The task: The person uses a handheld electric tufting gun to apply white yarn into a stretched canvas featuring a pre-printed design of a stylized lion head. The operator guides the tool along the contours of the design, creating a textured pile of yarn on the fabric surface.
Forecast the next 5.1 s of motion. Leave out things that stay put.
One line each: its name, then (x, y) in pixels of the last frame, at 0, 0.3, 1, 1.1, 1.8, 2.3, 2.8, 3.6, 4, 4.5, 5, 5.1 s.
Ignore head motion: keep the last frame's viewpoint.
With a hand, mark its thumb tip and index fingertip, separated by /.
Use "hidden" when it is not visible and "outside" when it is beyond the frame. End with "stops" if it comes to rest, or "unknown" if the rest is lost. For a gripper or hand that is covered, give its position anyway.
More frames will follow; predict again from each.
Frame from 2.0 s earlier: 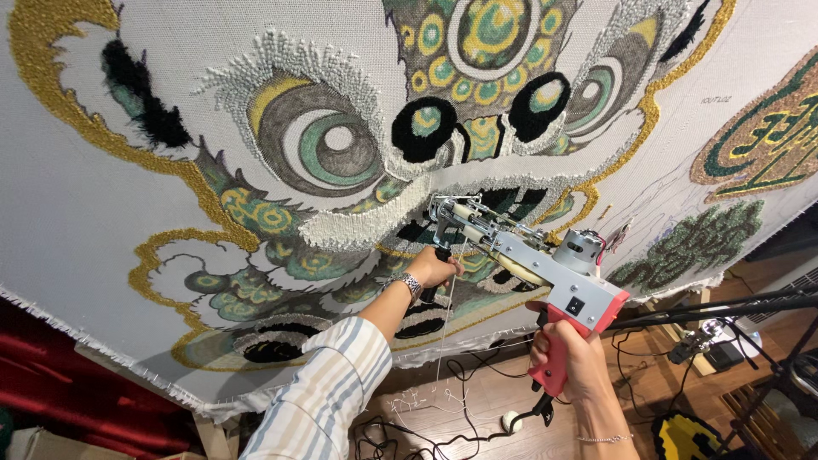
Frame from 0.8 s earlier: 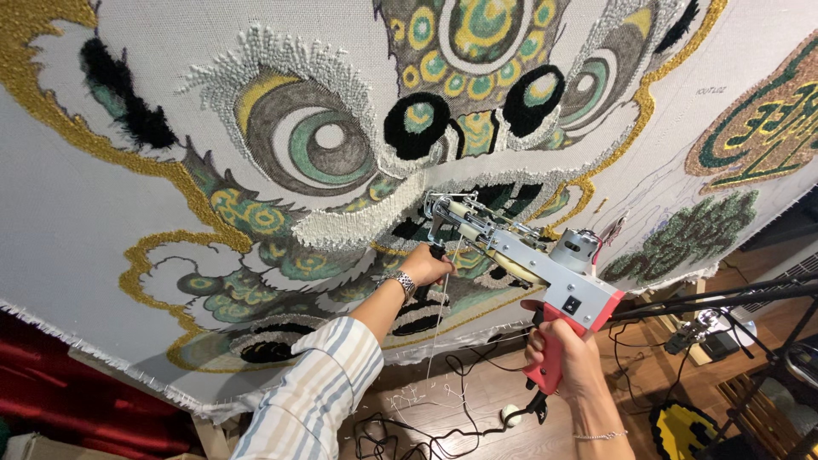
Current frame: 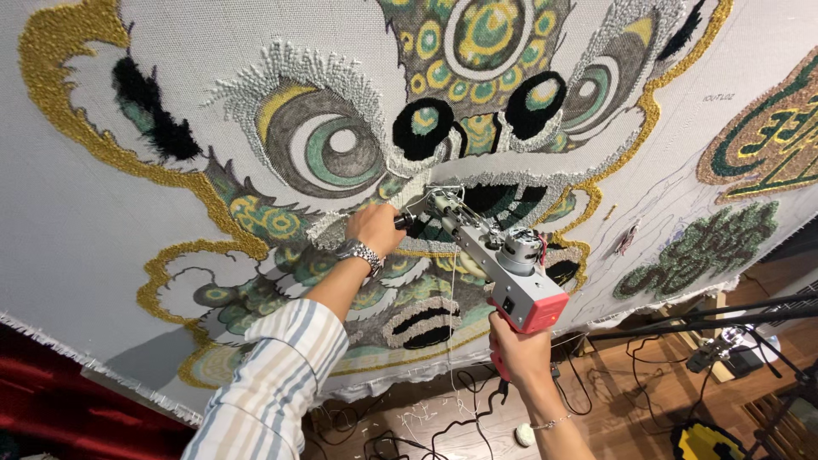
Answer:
gray and red tufting gun: (501, 268) (502, 267) (501, 264) (502, 262) (503, 258) (506, 256) (572, 258) (628, 261) (559, 262) (437, 290) (435, 329) (438, 332)
white yarn strand: (452, 313) (452, 313) (452, 313) (452, 313) (452, 313) (452, 313) (480, 302) (530, 325) (497, 335) (395, 359) (378, 352) (374, 350)
left hand: (404, 231)/(395, 217) (402, 229)/(394, 215) (404, 224)/(396, 206) (404, 222)/(395, 203) (401, 214)/(395, 198) (404, 214)/(398, 210) (492, 244)/(488, 234) (521, 242)/(524, 247) (459, 263)/(467, 265) (371, 304)/(373, 316) (364, 314)/(362, 324) (366, 315)/(363, 323)
right hand: (493, 315)/(495, 311) (490, 312)/(489, 313) (491, 309)/(491, 309) (493, 308)/(492, 308) (492, 304)/(492, 302) (498, 304)/(495, 300) (579, 322)/(559, 299) (642, 332)/(615, 305) (651, 286)/(580, 278) (452, 189)/(442, 181) (438, 222)/(448, 215) (434, 226)/(445, 217)

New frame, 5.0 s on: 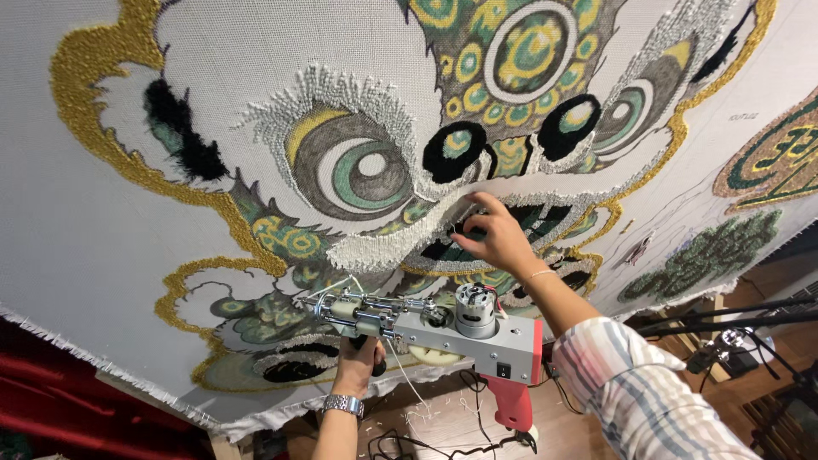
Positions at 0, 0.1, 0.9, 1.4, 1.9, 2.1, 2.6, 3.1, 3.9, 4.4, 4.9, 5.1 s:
gray and red tufting gun: (450, 342) (453, 346) (457, 336) (521, 300) (413, 280) (453, 294) (504, 332) (564, 325) (617, 323) (616, 324) (585, 312) (576, 309)
white yarn strand: (406, 378) (403, 376) (391, 364) (451, 327) (552, 379) (447, 332) (712, 287) (524, 378) (527, 370) (526, 380) (507, 352) (499, 349)
left hand: (377, 326)/(375, 336) (379, 327)/(376, 335) (382, 319)/(380, 330) (424, 284)/(421, 291) (354, 288)/(353, 299) (390, 301)/(386, 308) (429, 312)/(431, 319) (470, 302)/(469, 308) (506, 317)/(496, 324) (516, 314)/(504, 308) (493, 290)/(471, 293) (485, 289)/(465, 290)
right hand: (459, 236)/(469, 228) (455, 239)/(466, 230) (457, 261)/(466, 253) (469, 367)/(471, 355) (763, 414)/(782, 441) (797, 267)/(780, 274) (755, 185)/(746, 183) (637, 389)/(600, 351) (647, 360)/(615, 357) (642, 370)/(610, 365) (590, 358)/(584, 359) (581, 354)/(577, 355)

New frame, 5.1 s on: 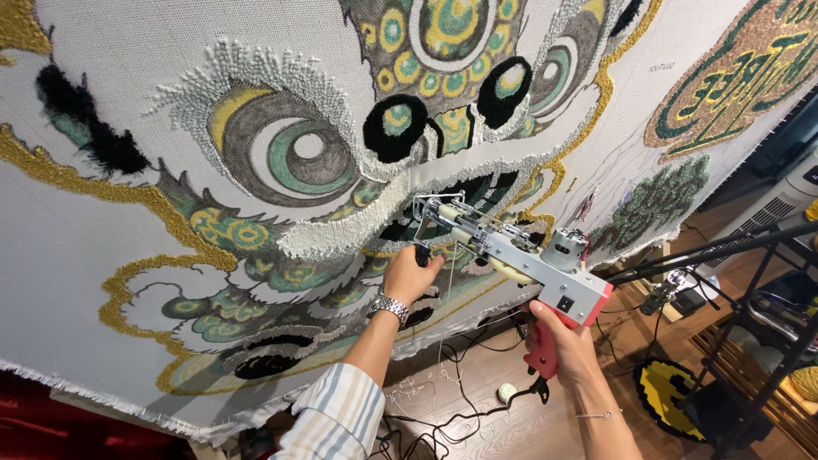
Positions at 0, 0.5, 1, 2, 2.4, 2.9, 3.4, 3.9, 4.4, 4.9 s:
gray and red tufting gun: (528, 266) (516, 260) (486, 261) (471, 262) (471, 258) (466, 254) (467, 251) (467, 247) (469, 245) (518, 239)
white yarn strand: (446, 309) (436, 307) (438, 294) (438, 294) (438, 294) (438, 294) (438, 294) (438, 294) (438, 294) (454, 280)
left hand: (443, 260)/(425, 264) (431, 253)/(414, 256) (402, 243)/(386, 243) (374, 226)/(363, 227) (373, 224)/(363, 223) (369, 221)/(361, 219) (366, 216)/(361, 211) (368, 210)/(360, 210) (371, 211)/(363, 206) (435, 224)/(424, 208)
right hand: (534, 306)/(533, 309) (519, 300)/(521, 306) (482, 296)/(493, 298) (463, 302)/(469, 310) (462, 301)/(472, 294) (459, 300)/(471, 284) (459, 294)/(473, 276) (460, 292)/(473, 274) (462, 294)/(475, 276) (523, 283)/(516, 280)

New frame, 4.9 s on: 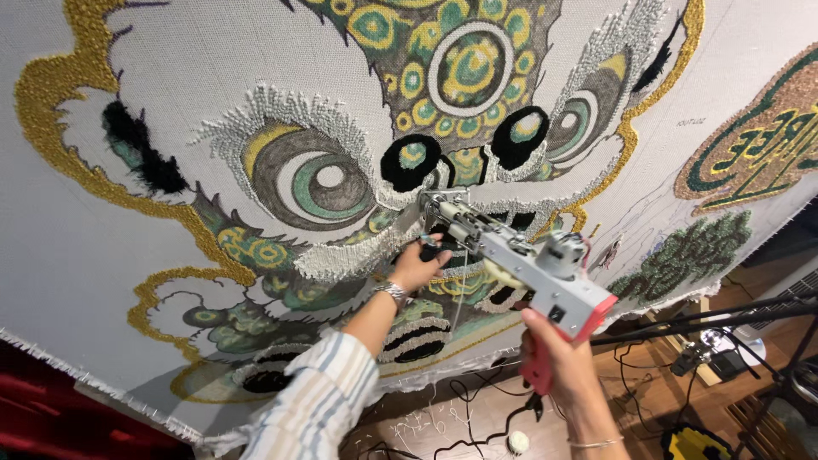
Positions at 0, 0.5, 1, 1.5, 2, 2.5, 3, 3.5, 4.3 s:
gray and red tufting gun: (529, 275) (574, 285) (557, 299) (544, 295) (529, 289) (494, 290) (488, 288) (489, 285) (491, 277)
white yarn strand: (458, 307) (471, 328) (468, 342) (446, 336) (438, 331) (416, 320) (432, 308) stops
left hand: (451, 254)/(442, 238) (491, 270)/(488, 271) (478, 286)/(475, 291) (459, 294)/(460, 296) (453, 286)/(450, 290) (438, 271)/(436, 273) (426, 258)/(412, 270) (426, 250)/(410, 261) (428, 240)/(412, 253)
right hand: (528, 318)/(523, 314) (585, 331)/(561, 323) (566, 341)/(546, 340) (548, 335)/(532, 338) (530, 327)/(519, 330) (493, 325)/(508, 309) (481, 325)/(484, 332) (480, 321)/(487, 330) (481, 318)/(487, 322)

